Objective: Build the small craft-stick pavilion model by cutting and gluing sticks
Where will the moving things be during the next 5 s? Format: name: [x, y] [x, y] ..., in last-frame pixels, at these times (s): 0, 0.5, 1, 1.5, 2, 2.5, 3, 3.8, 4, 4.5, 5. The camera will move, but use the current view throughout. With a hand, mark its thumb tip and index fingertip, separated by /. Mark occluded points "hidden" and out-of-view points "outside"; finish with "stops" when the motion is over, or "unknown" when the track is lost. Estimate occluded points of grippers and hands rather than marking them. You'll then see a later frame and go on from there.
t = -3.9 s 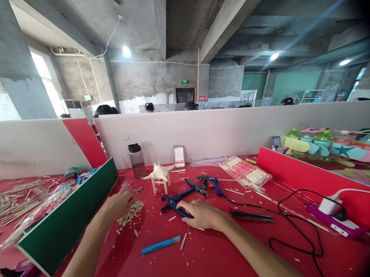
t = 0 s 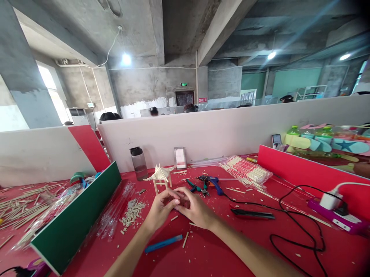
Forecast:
short wooden stick piece: [176, 197] [177, 195] [178, 194] [178, 194] [177, 199] [177, 202] [178, 203] [185, 206] [187, 205] [188, 202] hidden
left hand: [180, 199]/[177, 201] [173, 195]/[173, 196] [174, 197]/[171, 196] [173, 196]/[171, 195] [172, 196]/[174, 198] [177, 202]/[176, 204] [176, 202]/[177, 204] [164, 189]/[161, 197] [158, 189]/[155, 190] [160, 190]/[160, 189] [162, 189]/[162, 192]
right hand: [175, 206]/[174, 194] [181, 194]/[180, 196] [183, 193]/[182, 193] [182, 194]/[182, 197] [179, 203]/[179, 207] [178, 205]/[178, 207] [181, 203]/[178, 206] [180, 208]/[178, 210] [182, 206]/[179, 208] [184, 204]/[181, 206] [189, 192]/[187, 195]

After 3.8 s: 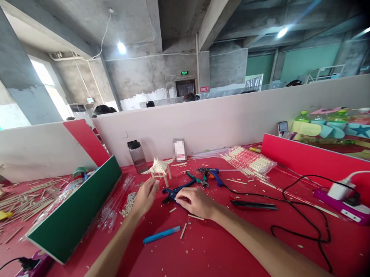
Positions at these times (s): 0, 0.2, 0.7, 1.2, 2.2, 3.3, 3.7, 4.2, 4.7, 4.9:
craft-stick pavilion model: [159, 170] [159, 170] [161, 169] [165, 170] [171, 182] [172, 178] [162, 171] [156, 170] [159, 170] [159, 171]
short wooden stick piece: [183, 199] [185, 197] [186, 195] hidden hidden hidden hidden [184, 191] [182, 196] [181, 196]
left hand: [160, 183]/[158, 190] [156, 182]/[153, 183] [159, 183]/[159, 182] [160, 183]/[160, 185] [161, 186]/[165, 186] [161, 183]/[159, 191] [158, 180]/[159, 184] [154, 180]/[155, 183] stops
right hand: [177, 200]/[175, 203] [179, 198]/[177, 200] [181, 196]/[179, 198] [186, 185]/[184, 187] [182, 194]/[178, 195] [183, 190]/[178, 192] [183, 190]/[179, 192] [184, 190]/[181, 193] [182, 194]/[180, 197] [183, 194]/[182, 197]

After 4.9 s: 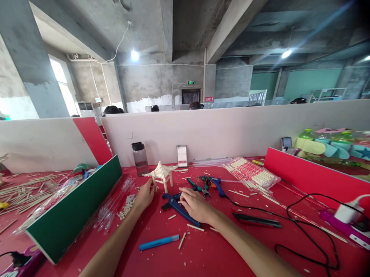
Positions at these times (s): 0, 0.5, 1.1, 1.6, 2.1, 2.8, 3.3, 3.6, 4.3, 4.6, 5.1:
craft-stick pavilion model: [161, 174] [165, 175] [173, 178] stops
dark blue pipe cutter: [177, 206] [179, 222] [178, 219] stops
light blue pen: [159, 242] [159, 242] [159, 242] [159, 242] [159, 242] [159, 242] [159, 242] [159, 242] [159, 242] [159, 242] [158, 233]
short wooden stick piece: [182, 202] [182, 194] [182, 184] [178, 182] [178, 183] [176, 183] [176, 183] [176, 183] hidden hidden hidden
wooden stick: [195, 227] [186, 251] [166, 261] stops
left hand: [156, 184]/[156, 187] [159, 185]/[159, 189] [168, 189]/[168, 192] [166, 188]/[167, 191] [164, 192]/[163, 193] [164, 190]/[171, 180] [166, 189]/[174, 179] stops
right hand: [184, 201]/[182, 204] [184, 206]/[185, 210] [186, 186]/[183, 187] [181, 182]/[180, 184] [180, 184]/[179, 185] [179, 182]/[177, 183] [179, 183]/[177, 185] [179, 183]/[177, 185] [190, 181]/[187, 183] [174, 213]/[172, 214] [168, 227]/[165, 223]

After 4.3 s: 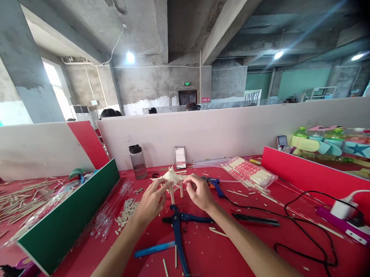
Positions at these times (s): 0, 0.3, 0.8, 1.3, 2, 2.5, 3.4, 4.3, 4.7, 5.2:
light blue pen: [155, 249] [155, 249] [157, 239] [190, 197] [195, 204] stops
long wooden stick: [219, 233] [219, 233] [219, 233] [219, 233] [219, 233] [217, 234] [212, 236] hidden hidden hidden
right hand: [189, 183]/[185, 185] [173, 217]/[171, 218] [168, 232]/[164, 228] [195, 199]/[197, 202] [216, 236]/[210, 223] [210, 238]/[204, 229] [204, 230]/[202, 231] [197, 230]/[199, 233] [195, 197]/[193, 197] [191, 197]/[188, 195]

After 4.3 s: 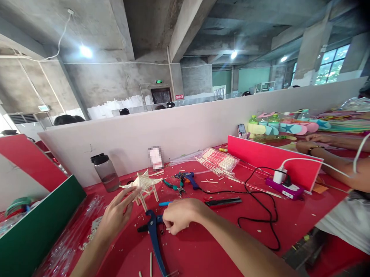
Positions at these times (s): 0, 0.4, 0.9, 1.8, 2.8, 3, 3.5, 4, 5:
wooden stick: [140, 274] [140, 274] [140, 274] outside outside [159, 216] [151, 205] [144, 194] [145, 194]
right hand: [174, 231]/[177, 232] [171, 197]/[170, 198] [167, 199]/[164, 197] [157, 258]/outside [155, 270]/[149, 266] [172, 217]/[168, 214] [157, 199]/[156, 195] [150, 194]/[142, 194] [152, 193]/[144, 193]

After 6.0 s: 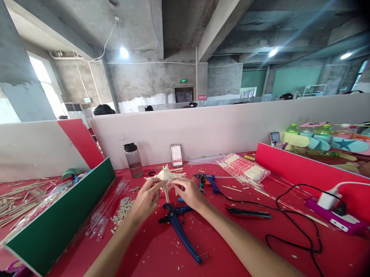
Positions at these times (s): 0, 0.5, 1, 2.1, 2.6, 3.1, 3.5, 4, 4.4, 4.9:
light blue pen: [180, 200] [180, 200] [180, 200] [181, 195] [178, 198] [191, 183] [184, 186] stops
right hand: [174, 185]/[169, 184] [174, 185]/[168, 184] [175, 185]/[172, 185] [184, 198]/[184, 200] [177, 201]/[176, 200] [182, 183]/[182, 183] [179, 187]/[173, 183] stops

